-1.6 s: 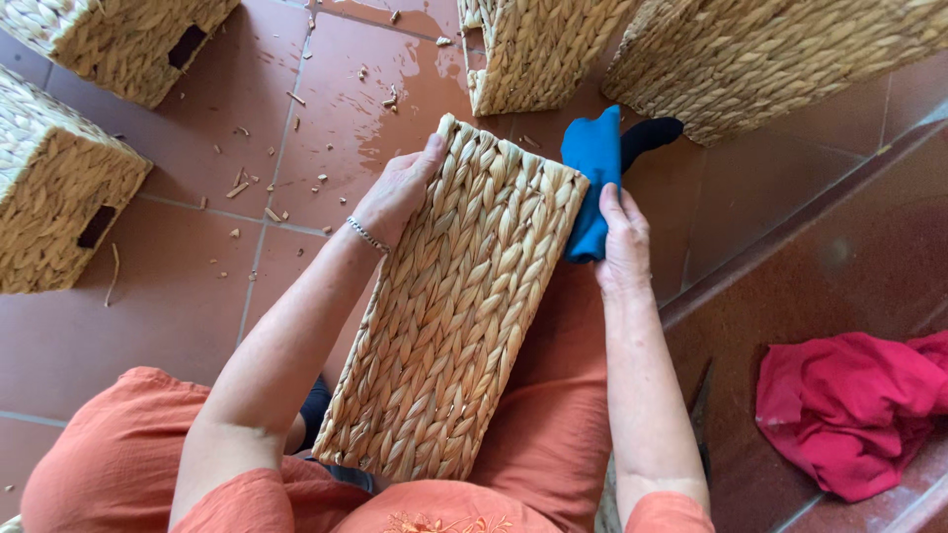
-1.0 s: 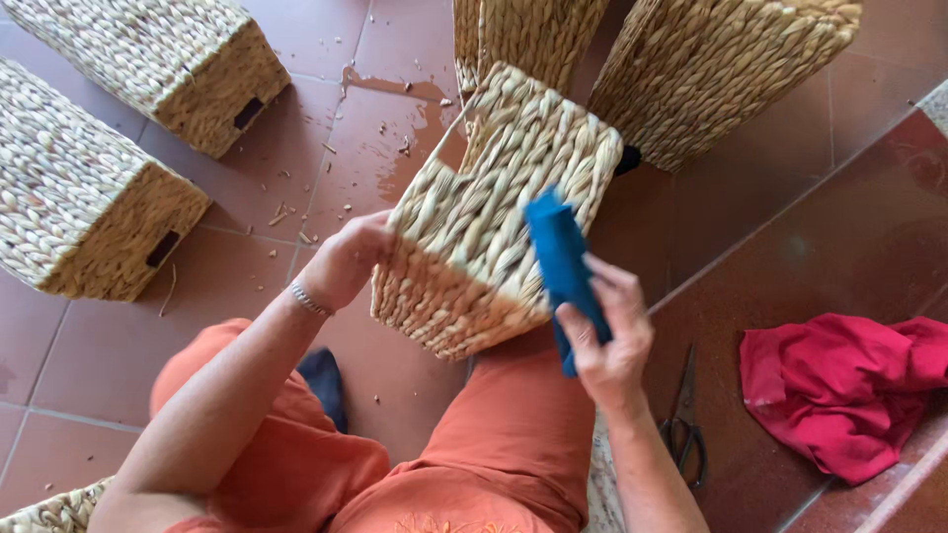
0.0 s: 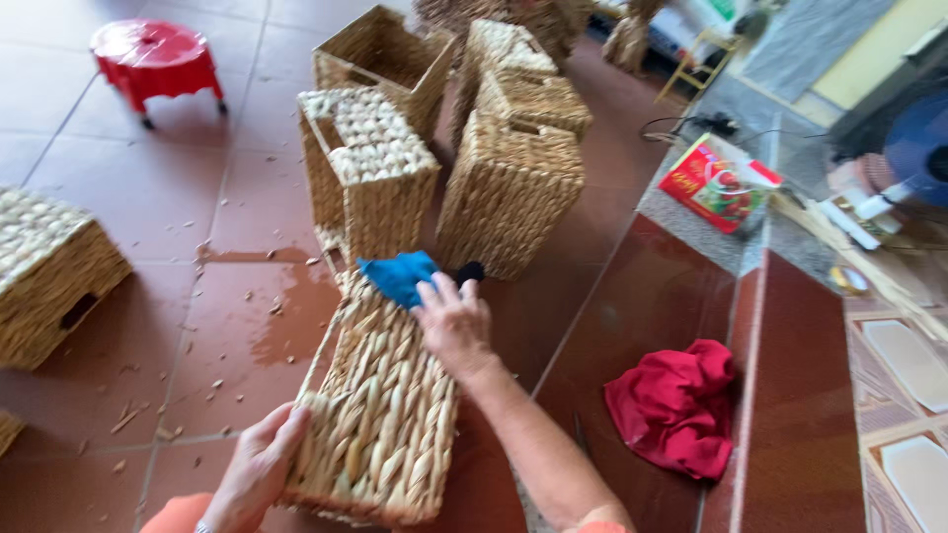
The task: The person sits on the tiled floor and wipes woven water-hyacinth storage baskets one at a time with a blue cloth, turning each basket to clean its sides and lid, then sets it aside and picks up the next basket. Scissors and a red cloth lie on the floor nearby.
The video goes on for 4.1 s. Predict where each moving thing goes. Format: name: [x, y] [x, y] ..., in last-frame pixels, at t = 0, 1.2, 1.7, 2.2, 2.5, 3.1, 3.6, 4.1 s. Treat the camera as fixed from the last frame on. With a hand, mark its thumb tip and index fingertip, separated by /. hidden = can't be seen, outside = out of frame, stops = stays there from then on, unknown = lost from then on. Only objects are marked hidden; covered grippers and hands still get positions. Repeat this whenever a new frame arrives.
woven water-hyacinth basket: [379, 403] [392, 363] [376, 397] [391, 385] [372, 387] [375, 381] [382, 357] [373, 383]
blue cloth: [400, 277] [349, 468] [403, 285] [389, 333] [404, 293] [413, 289] [366, 450] [366, 291]
left hand: [302, 416]/[321, 414] [302, 400]/[324, 402] [294, 396]/[317, 402] [298, 399]/[317, 401] [290, 400]/[308, 402] [288, 403]/[306, 400] [280, 389]/[310, 406] [248, 378]/[321, 387]
right hand: [413, 312]/[420, 290] [402, 504]/[385, 467] [403, 335]/[409, 306] [416, 367]/[410, 346] [413, 338]/[416, 309] [427, 321]/[431, 300] [412, 487]/[399, 449] [377, 336]/[375, 310]

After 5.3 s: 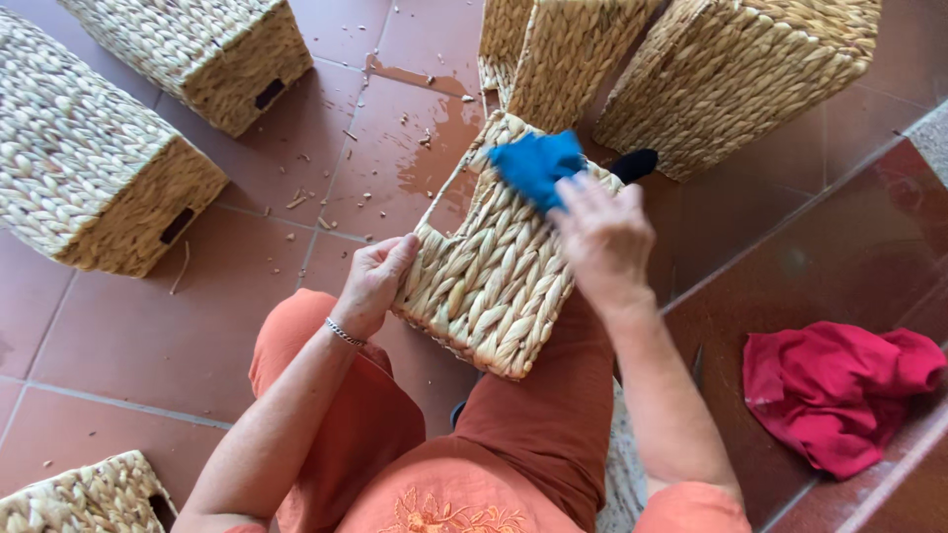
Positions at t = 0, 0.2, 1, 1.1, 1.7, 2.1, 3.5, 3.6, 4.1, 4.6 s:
woven water-hyacinth basket: [501, 252] [486, 243] [354, 287] [355, 283] [389, 284] [395, 276] [403, 294] [401, 295] [402, 293] [409, 283]
blue cloth: [536, 166] [590, 156] [435, 259] [490, 254] [531, 233] [318, 344] [493, 219] [429, 248] [485, 251] [313, 348]
left hand: [409, 237]/[428, 250] [387, 240]/[411, 251] [207, 340]/[235, 336] [210, 333]/[233, 334] [276, 327]/[299, 322] [265, 315]/[302, 308] [279, 318]/[308, 304] [282, 319]/[309, 306] [280, 318]/[311, 303] [281, 309]/[315, 295]
right hand: [547, 212]/[554, 188] [597, 183]/[605, 164] [447, 295]/[447, 270] [488, 281]/[494, 264] [518, 261]/[528, 244] [364, 382]/[350, 354] [481, 256]/[489, 244] [431, 291]/[432, 269] [498, 286]/[494, 268] [370, 381]/[351, 351]

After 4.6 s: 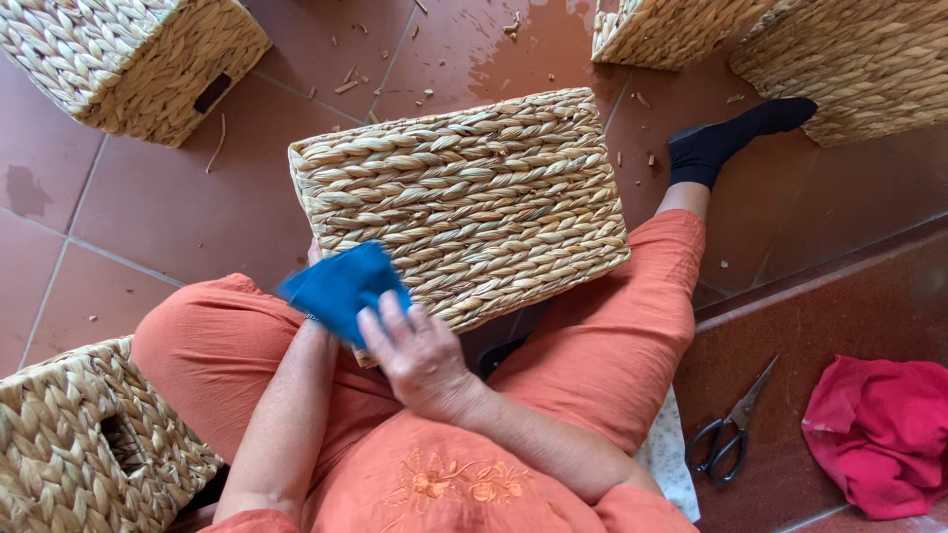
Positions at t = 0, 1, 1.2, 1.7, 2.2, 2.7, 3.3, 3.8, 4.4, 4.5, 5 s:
blue cloth: [345, 290] [370, 277] [549, 184] [356, 210] [566, 118] [349, 269] [617, 182] [455, 240] [389, 270] [348, 318] [644, 188]
right hand: [403, 336]/[386, 301] [431, 309]/[408, 289] [561, 226]/[560, 201] [399, 264]/[389, 239] [572, 160]/[578, 131] [405, 313]/[390, 279] [587, 224]/[604, 206] [497, 280]/[486, 256] [421, 327]/[420, 301] [406, 342]/[385, 317] [638, 200]/[642, 189]

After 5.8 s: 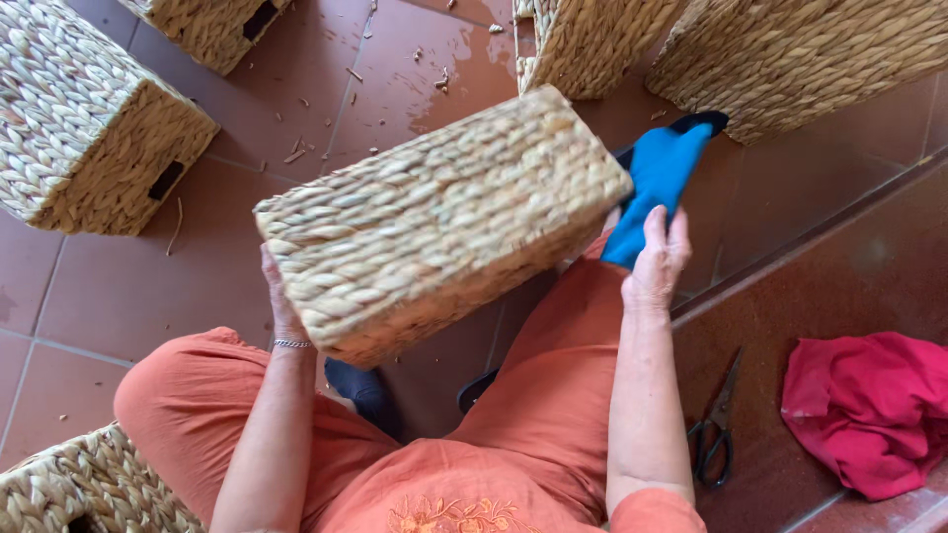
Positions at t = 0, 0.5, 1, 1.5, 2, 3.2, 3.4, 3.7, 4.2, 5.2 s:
woven water-hyacinth basket: [441, 225] [456, 235] [452, 240] [461, 237] [458, 242] [476, 252] [459, 251] [445, 255] [442, 233] [443, 240]
blue cloth: [656, 185] [347, 301] [638, 193] [399, 294] [530, 234] [307, 285] [499, 174] [581, 169] [335, 345] [550, 219]
left hand: [259, 248]/[306, 224] [278, 238]/[325, 218] [284, 250]/[320, 227] [284, 251]/[325, 222] [284, 262]/[323, 235] [291, 271]/[338, 248] [302, 265]/[342, 244] [292, 262]/[316, 240] [290, 235]/[313, 221] [299, 229]/[322, 225]
right hand: [649, 206]/[653, 187] [402, 342]/[393, 318] [617, 228]/[636, 214] [454, 327]/[446, 304] [532, 282]/[536, 260] [380, 310]/[354, 288] [517, 214]/[514, 190] [563, 219]/[572, 211] [385, 354]/[373, 347] [551, 254]/[566, 229]

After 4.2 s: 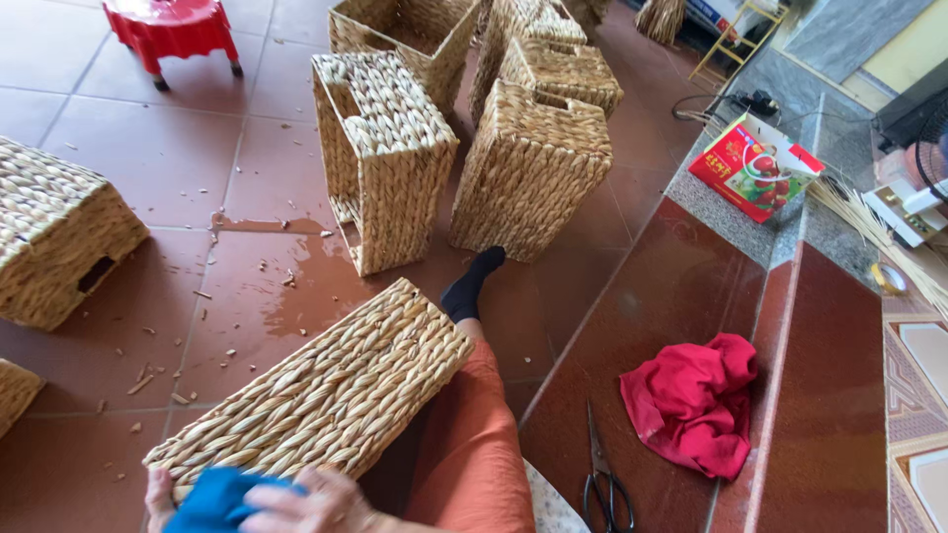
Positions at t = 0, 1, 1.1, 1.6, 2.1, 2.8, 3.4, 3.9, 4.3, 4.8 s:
woven water-hyacinth basket: [318, 397] [321, 401] [321, 402] [326, 397] [324, 400] [316, 407] [313, 403] [311, 407] [297, 402] [297, 402]
blue cloth: [230, 500] [401, 343] [402, 343] [246, 470] [442, 311] [263, 442] [256, 393] stops
left hand: [155, 448]/[179, 430] [167, 436]/[191, 430] [164, 437]/[190, 425] [162, 444]/[196, 424] [158, 445]/[180, 430] [149, 468]/[143, 457] [154, 472]/[146, 456] [185, 375]/[180, 351] [374, 407]/[382, 383] [379, 408]/[378, 402]
right hand: [282, 507]/[269, 502] [415, 375]/[419, 351] [414, 375]/[419, 351] [304, 493]/[285, 474] [451, 346]/[453, 333] [310, 471]/[296, 424] [438, 393]/[452, 372] [443, 505]/[444, 474] [540, 484]/[535, 480] outside/[622, 526]

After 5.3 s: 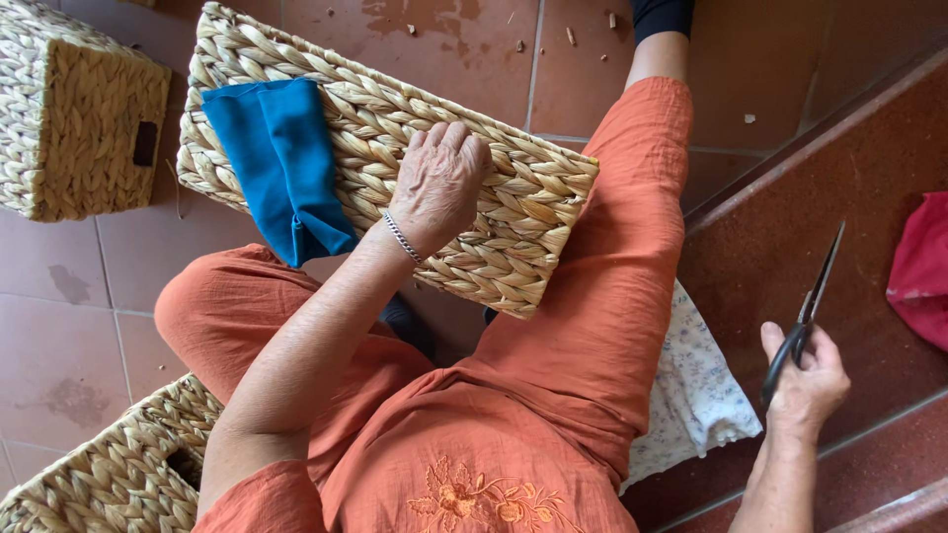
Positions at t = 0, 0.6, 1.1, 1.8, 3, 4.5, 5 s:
woven water-hyacinth basket: [382, 157] [382, 157] [383, 159] [380, 158] [348, 142] hidden hidden
blue cloth: [281, 163] [281, 163] [281, 163] [281, 163] [442, 128] [226, 29] [197, 23]
black-handled scissors: [803, 323] [613, 232] [591, 218] [594, 206] [718, 323] hidden hidden
left hand: [472, 177]/[477, 160] [488, 166]/[481, 163] [482, 175]/[481, 167] [380, 163]/[369, 160] [458, 206]/[456, 161] [294, 64]/[281, 53] [451, 133]/[449, 123]
right hand: [764, 327]/[796, 320] [633, 271]/[647, 219] [612, 252]/[614, 198] [622, 238]/[629, 185] [593, 189]/[628, 143] unknown

